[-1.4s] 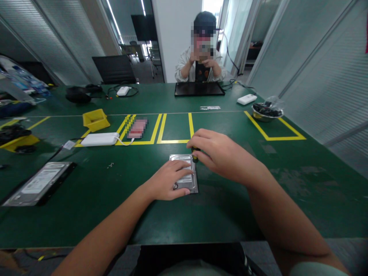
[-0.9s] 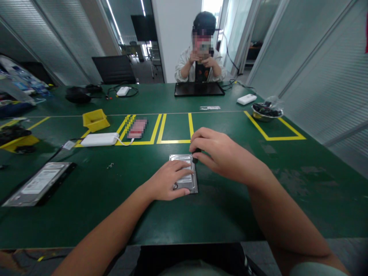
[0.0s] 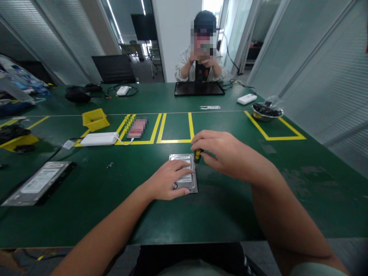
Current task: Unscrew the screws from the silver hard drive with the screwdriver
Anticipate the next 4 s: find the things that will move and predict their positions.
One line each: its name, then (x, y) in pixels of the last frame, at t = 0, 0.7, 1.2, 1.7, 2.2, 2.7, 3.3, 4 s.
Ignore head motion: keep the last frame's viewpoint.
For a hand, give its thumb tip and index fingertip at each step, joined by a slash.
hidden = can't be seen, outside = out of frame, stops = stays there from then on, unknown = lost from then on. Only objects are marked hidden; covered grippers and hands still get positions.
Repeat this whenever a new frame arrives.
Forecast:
right hand: (202, 153)/(193, 155) (201, 151)/(193, 151) (196, 151)/(194, 147) (198, 152)/(195, 147) (196, 150)/(193, 149) stops

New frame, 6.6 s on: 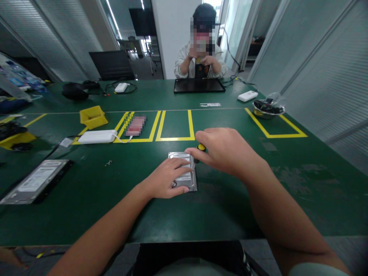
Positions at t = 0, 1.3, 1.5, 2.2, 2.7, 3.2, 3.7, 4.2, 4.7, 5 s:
black and yellow screwdriver: (200, 150) (195, 154) (196, 154) (197, 154) (196, 156) (196, 156) (196, 156) (197, 158) (198, 149) (198, 149)
right hand: (189, 149)/(200, 145) (194, 150)/(192, 148) (200, 149)/(191, 147) (202, 145)/(194, 143) (202, 149)/(192, 151) (203, 149)/(198, 152) (204, 149)/(194, 152) (194, 152)/(194, 150) (187, 149)/(196, 149) (186, 148)/(195, 147)

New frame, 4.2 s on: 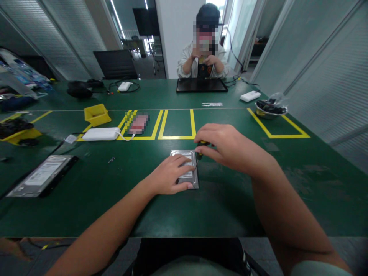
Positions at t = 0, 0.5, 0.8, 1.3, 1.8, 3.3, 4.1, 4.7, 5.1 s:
black and yellow screwdriver: (200, 154) (201, 145) (201, 145) (197, 146) (198, 147) hidden (214, 166) (219, 167) (215, 156)
right hand: (197, 148)/(197, 147) (190, 146)/(199, 146) (189, 145)/(197, 143) (191, 148)/(196, 147) (192, 149)/(195, 149) (204, 136)/(206, 131) (205, 157)/(199, 148) (211, 159)/(204, 149) (207, 154)/(203, 147)

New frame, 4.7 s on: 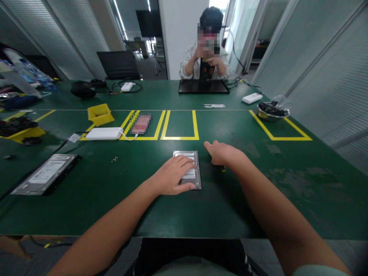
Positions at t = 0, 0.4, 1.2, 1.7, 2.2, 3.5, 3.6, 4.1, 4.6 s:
black and yellow screwdriver: (223, 168) (218, 157) stops
left hand: (196, 188)/(198, 169) (196, 188)/(198, 169) (193, 182)/(196, 172) (192, 179)/(197, 167) (171, 153)/(178, 151) (113, 159)/(109, 161) (115, 160)/(110, 162) (114, 160)/(111, 162) (114, 157)/(111, 164)
right hand: (215, 160)/(207, 150) (211, 155)/(207, 148) (187, 171)/(186, 170) (187, 179)/(189, 179) (181, 194)/(181, 181) (182, 191)/(180, 181) stops

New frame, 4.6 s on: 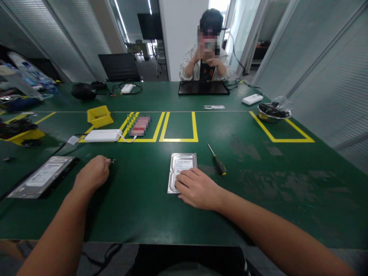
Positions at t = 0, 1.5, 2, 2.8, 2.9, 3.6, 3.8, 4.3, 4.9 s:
small silver screw: hidden hidden hidden hidden hidden (170, 166) (170, 168) (170, 177) (168, 187)
left hand: (110, 159)/(107, 167) (168, 161)/(167, 163) (167, 161)/(170, 163) (166, 161)/(166, 162) (167, 162)/(166, 163) (169, 165)/(170, 165) (170, 168)/(170, 166) (169, 176)/(170, 176) (167, 185)/(169, 186)

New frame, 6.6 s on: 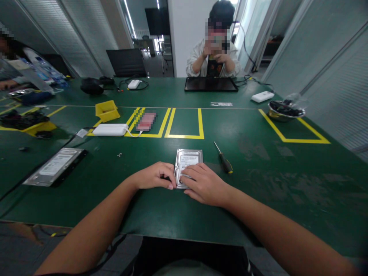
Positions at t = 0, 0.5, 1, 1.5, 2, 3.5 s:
black and yellow screwdriver: (224, 159) (224, 159) (224, 159) (224, 159) (217, 147) (218, 149)
right hand: (186, 192)/(181, 181) (186, 191)/(181, 181) (186, 192)/(181, 182) (203, 165)/(205, 165) (221, 160)/(222, 156) (220, 154)/(223, 154)

